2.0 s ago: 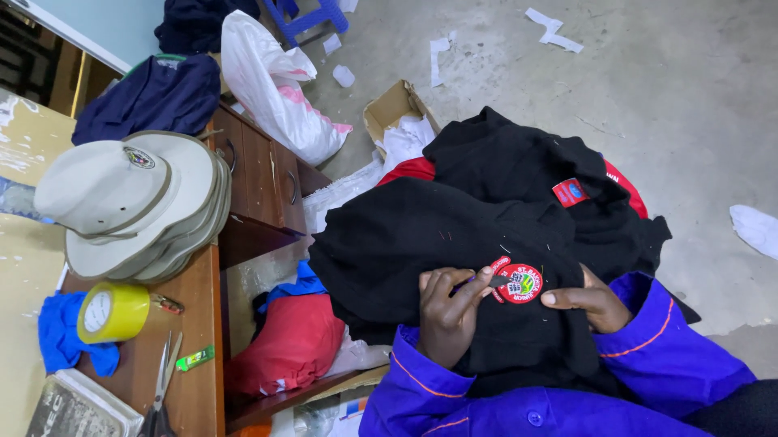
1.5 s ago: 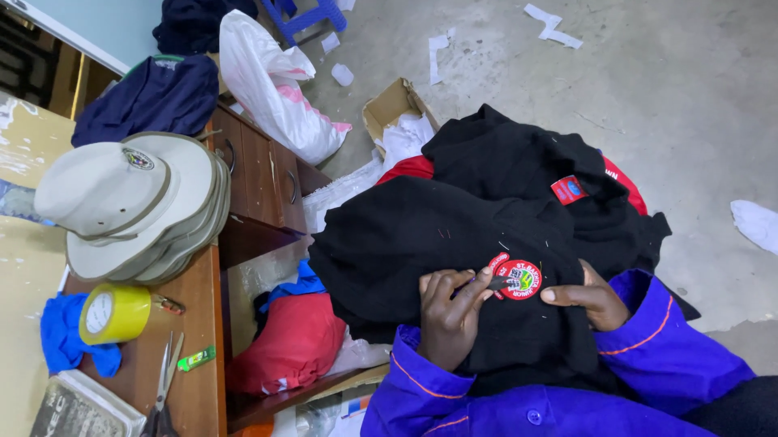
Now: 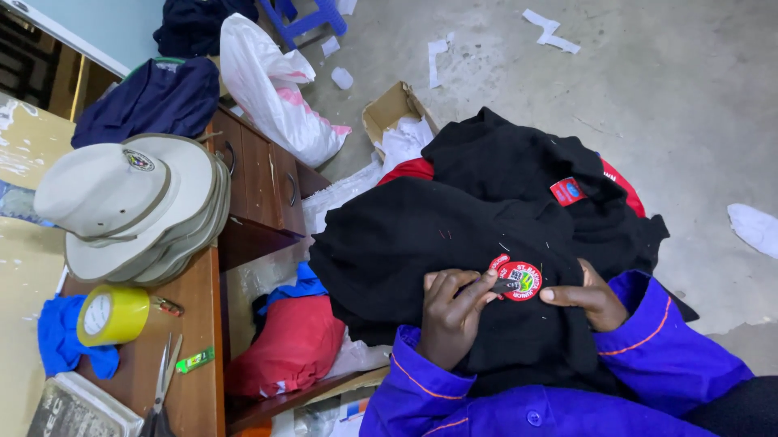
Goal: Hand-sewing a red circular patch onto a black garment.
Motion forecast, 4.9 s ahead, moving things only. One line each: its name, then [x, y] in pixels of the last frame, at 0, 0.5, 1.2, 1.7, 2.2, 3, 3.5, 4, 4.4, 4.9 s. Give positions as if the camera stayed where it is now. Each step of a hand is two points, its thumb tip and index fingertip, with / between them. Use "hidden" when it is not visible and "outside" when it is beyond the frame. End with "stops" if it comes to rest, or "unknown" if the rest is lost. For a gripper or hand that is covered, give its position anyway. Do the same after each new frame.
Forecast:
small purple-handled thread snips: [495, 286] [494, 287] [497, 287] [504, 274] [503, 273] [500, 322] [499, 319] [497, 321] [500, 323] [488, 316]
left hand: [492, 290]/[494, 274] [491, 289]/[494, 276] [495, 290]/[501, 279] [501, 283]/[513, 271] [499, 278]/[508, 269] [507, 328]/[490, 309] [505, 323]/[488, 305] [503, 326]/[485, 308] [508, 328]/[490, 310] [493, 321]/[477, 308]
right hand: [542, 297]/[520, 264] [543, 299]/[518, 264] [543, 300]/[519, 266] [531, 291]/[527, 278] [529, 290]/[530, 285] [558, 297]/[537, 264] [556, 296]/[539, 266] [553, 293]/[537, 261] [556, 301]/[544, 280] [556, 293]/[532, 260]

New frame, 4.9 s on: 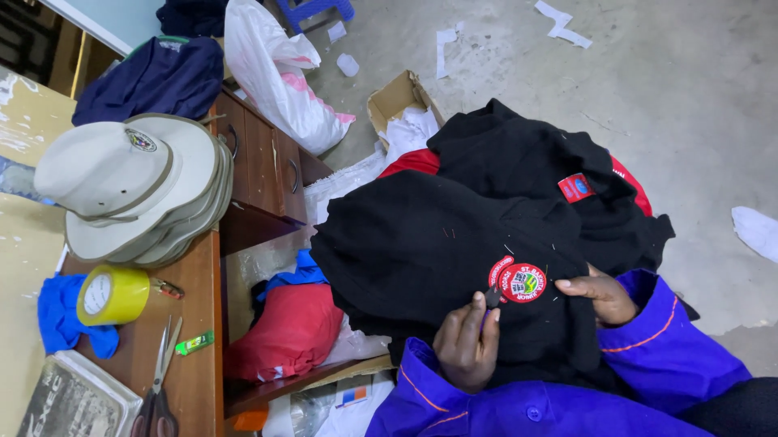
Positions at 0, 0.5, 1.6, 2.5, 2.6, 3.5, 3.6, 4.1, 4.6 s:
black sweater with round red badge: [458, 269] [458, 269] [473, 267] [461, 267] [460, 268] [451, 269] [452, 269] [496, 268] [412, 252]
small purple-handled thread snips: [490, 305] [500, 304] [416, 226] [495, 292] [494, 294] hidden hidden hidden [363, 235]
left hand: [495, 310]/[479, 297] [503, 309]/[493, 297] [419, 227]/[406, 194] [495, 300]/[495, 277] [495, 298]/[496, 280] [513, 410]/[545, 414] [490, 362]/[507, 352] [376, 247]/[379, 217] [368, 226]/[370, 207]
right hand: [558, 286]/[535, 252] [559, 286]/[539, 252] [557, 249]/[537, 261] [554, 277]/[528, 251] [554, 275]/[525, 253] [549, 296]/[528, 251] [548, 287]/[526, 252] [620, 233]/[637, 217] [408, 200]/[393, 182]

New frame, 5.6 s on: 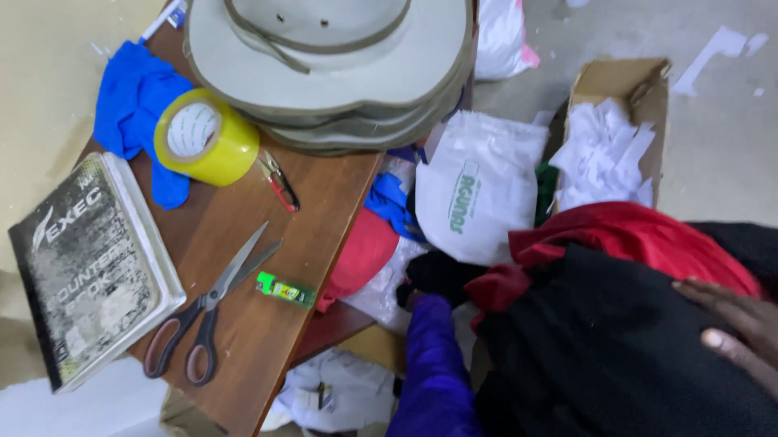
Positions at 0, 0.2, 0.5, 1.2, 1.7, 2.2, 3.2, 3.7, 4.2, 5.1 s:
black sweater with round red badge: [620, 352] [616, 347] [623, 357] outside hidden hidden hidden hidden hidden hidden
black sweater with round red badge: [440, 277] [443, 277] [441, 281] [455, 272] outside outside outside outside outside outside
small purple-handled thread snips: hidden hidden hidden [433, 262] outside outside outside outside outside outside
right hand: [706, 331]/[678, 285] [689, 323]/[665, 280] [688, 331]/[665, 288] [726, 378]/[705, 333] outside outside outside outside outside outside

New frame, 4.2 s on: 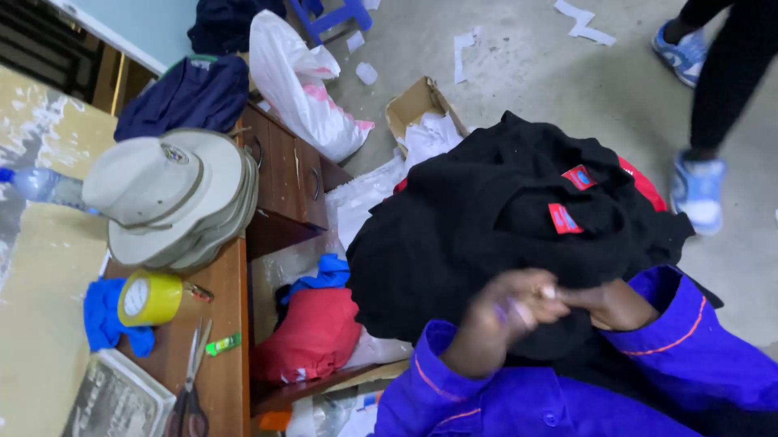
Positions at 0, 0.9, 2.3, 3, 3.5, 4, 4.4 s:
small purple-handled thread snips: [507, 313] [501, 310] [504, 299] [515, 300] [517, 303] [509, 301] [514, 297]
left hand: [521, 322]/[535, 308] [514, 316]/[491, 273] [509, 300]/[501, 288] [516, 310]/[508, 291] [523, 307]/[514, 290] [512, 307]/[502, 291] [513, 306]/[508, 290]
right hand: [547, 302]/[533, 268] [572, 275]/[547, 246] [573, 271]/[555, 236] [626, 281]/[617, 246] [620, 299]/[615, 264] [586, 307]/[585, 276] [578, 289]/[556, 262]

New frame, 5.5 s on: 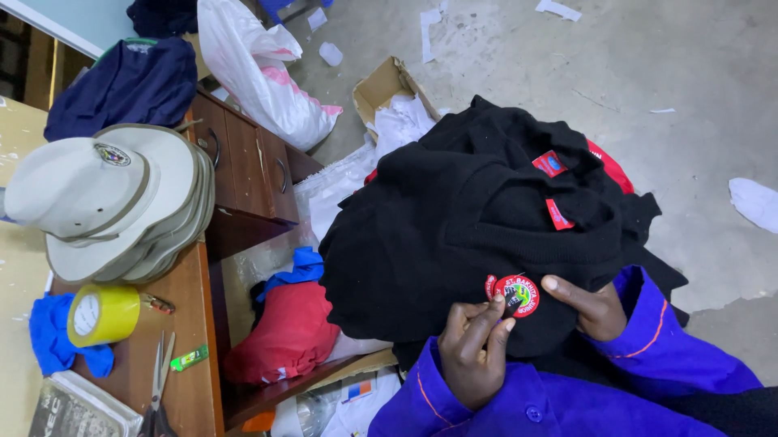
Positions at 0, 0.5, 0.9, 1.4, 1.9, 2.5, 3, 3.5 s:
right hand: [547, 277]/[547, 237] [546, 277]/[542, 238] [552, 281]/[549, 246] [553, 285]/[548, 255] [555, 291]/[548, 266] [558, 294]/[546, 281] [558, 294]/[546, 282] [554, 292]/[544, 273]

